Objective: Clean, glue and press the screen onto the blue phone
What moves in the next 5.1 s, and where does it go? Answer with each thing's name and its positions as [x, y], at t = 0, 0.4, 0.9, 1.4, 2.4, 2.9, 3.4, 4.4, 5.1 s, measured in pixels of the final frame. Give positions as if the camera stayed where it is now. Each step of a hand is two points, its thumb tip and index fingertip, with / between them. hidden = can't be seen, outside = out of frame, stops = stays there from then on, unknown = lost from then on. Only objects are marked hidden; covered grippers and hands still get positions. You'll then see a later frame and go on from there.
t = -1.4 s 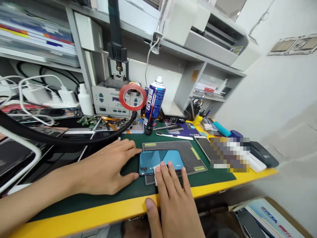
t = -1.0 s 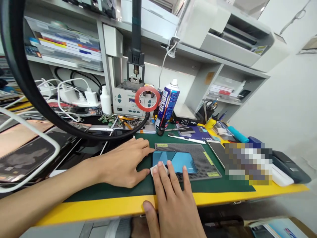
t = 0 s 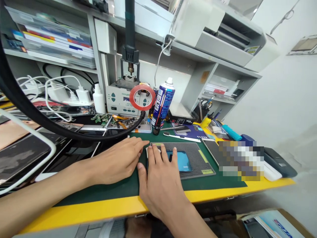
small white cleaning wipe: [148, 151] [171, 151] [182, 153] [186, 168] [153, 170] [151, 154] [153, 151] [184, 154] [187, 154]
left hand: [140, 155]/[151, 146] [144, 158]/[152, 152] [150, 170]/[153, 152] [151, 170]/[153, 150] [141, 167]/[153, 152] [141, 157]/[151, 147] [141, 154]/[150, 150] [157, 167]/[152, 151] [157, 176]/[154, 166]
right hand: [141, 164]/[149, 146] [164, 163]/[170, 148] [177, 165]/[181, 151] [181, 185]/[184, 164] [138, 200]/[146, 170] [132, 177]/[140, 154] [136, 171]/[143, 149] [179, 166]/[183, 151] [181, 171]/[188, 150]

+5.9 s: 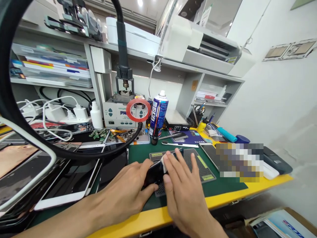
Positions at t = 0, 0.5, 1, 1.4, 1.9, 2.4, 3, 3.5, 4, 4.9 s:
blue phone: [160, 170] [165, 167] [165, 165] [162, 165] [157, 158] [128, 150] [128, 160] [125, 162] [126, 165] [133, 162]
small white cleaning wipe: [164, 163] [185, 155] [187, 168] [173, 171] [197, 162] [196, 142] [183, 141] stops
metal tweezers: [170, 136] [170, 136] [170, 136] [170, 136] [170, 136] [170, 136] [170, 136] [167, 132] [179, 121] [167, 137]
left hand: [153, 183]/[154, 176] [154, 176]/[155, 176] [152, 163]/[152, 159] [146, 158]/[146, 148] [162, 164]/[159, 163] [133, 139]/[132, 134] [136, 141]/[139, 148] [135, 143]/[139, 151] [137, 144]/[139, 153] [143, 146]/[144, 148]
right hand: [168, 177]/[163, 158] [185, 156]/[181, 152] [187, 165]/[181, 167] [175, 172]/[169, 173] [196, 157]/[191, 162] [192, 138]/[193, 141] [180, 133]/[181, 130] [173, 133]/[175, 132] [170, 124]/[174, 125] [161, 141]/[159, 146]

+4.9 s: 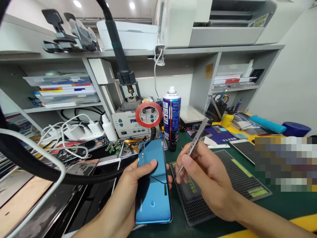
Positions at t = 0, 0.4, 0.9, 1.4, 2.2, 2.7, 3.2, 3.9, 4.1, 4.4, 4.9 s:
blue phone: [153, 182] [153, 181] [154, 181] [153, 181] [151, 176] [149, 175] [145, 176] [148, 175] [147, 174] [146, 174] [144, 176]
metal tweezers: [192, 148] [185, 160] [179, 165] [180, 164] [177, 161] [176, 159] [182, 154] [186, 155] [187, 155] [187, 154] [189, 154]
left hand: [161, 160]/[163, 160] [160, 161]/[161, 159] [159, 160]/[163, 157] [158, 160]/[160, 156] [139, 149]/[160, 154] [133, 147]/[159, 152] [129, 145]/[164, 160] [142, 154]/[165, 160] [144, 153]/[163, 159] [146, 153]/[162, 161] [144, 151]/[162, 161]
right hand: [185, 156]/[183, 161] [177, 173]/[176, 179] [173, 184]/[175, 191] [172, 181]/[175, 189] [175, 173]/[172, 179] [173, 169]/[173, 171] [177, 162]/[179, 165] [183, 155]/[180, 174] [183, 153]/[181, 176] [183, 152]/[182, 177] [185, 149]/[182, 166]

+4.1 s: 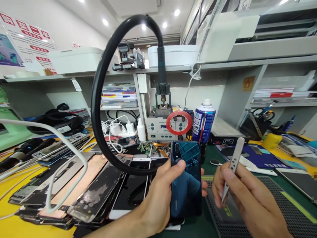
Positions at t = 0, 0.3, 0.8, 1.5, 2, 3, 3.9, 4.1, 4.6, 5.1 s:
blue phone: [186, 178] [186, 177] [184, 179] [188, 189] [181, 175] [183, 177] [191, 189] [192, 190] [194, 195] [196, 197]
metal tweezers: [232, 169] [232, 168] [235, 169] [229, 162] [243, 171] [237, 181] [246, 175] [247, 175] [246, 175] [253, 172]
left hand: [184, 158]/[200, 168] [188, 159]/[200, 169] [186, 156]/[199, 170] [191, 161]/[203, 180] [182, 156]/[192, 164] [185, 161]/[193, 166] [190, 166]/[200, 167] [190, 165]/[201, 169] [190, 165]/[203, 172] [192, 168]/[206, 181]
right hand: [225, 166]/[220, 190] [224, 166]/[221, 191] [226, 162]/[219, 180] [222, 164]/[210, 169] [231, 164]/[223, 178] [213, 173]/[222, 197] [221, 163]/[232, 189] [223, 164]/[235, 191] [223, 166]/[235, 191] [228, 160]/[241, 188]

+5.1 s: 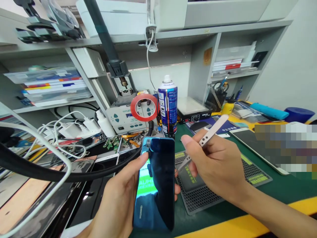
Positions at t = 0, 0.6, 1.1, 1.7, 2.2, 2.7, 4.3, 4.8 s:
blue phone: [156, 183] [158, 186] [159, 188] [160, 189] [157, 174] [145, 169] [142, 165] [129, 153]
metal tweezers: [203, 143] [210, 136] [214, 132] [218, 127] [219, 127] [192, 168] [184, 191] [187, 159]
left hand: [150, 154]/[168, 162] [155, 159]/[173, 166] [157, 164]/[174, 168] [158, 162]/[176, 173] [146, 147]/[172, 155] [132, 143]/[151, 153] [123, 141]/[152, 144] [116, 136]/[140, 131]
right hand: [182, 137]/[194, 161] [190, 129]/[196, 151] [196, 123]/[202, 146] [199, 118]/[202, 137] [200, 120]/[201, 138] [177, 159]/[176, 169] [170, 186]/[164, 182] [163, 159]/[169, 154]

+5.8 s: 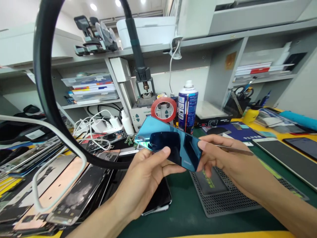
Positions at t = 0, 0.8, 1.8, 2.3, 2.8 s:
blue phone: [168, 143] [163, 136] [163, 135] stops
metal tweezers: [228, 148] [227, 160] [224, 162] [219, 158] [216, 158]
left hand: [171, 146]/[176, 147] [169, 144]/[171, 148] [168, 143]/[167, 154] [168, 142]/[175, 144] [168, 142]/[175, 143]
right hand: [196, 141]/[193, 147] [193, 155]/[189, 156] [194, 153]/[188, 158] [190, 151]/[186, 151] [188, 152]/[186, 153]

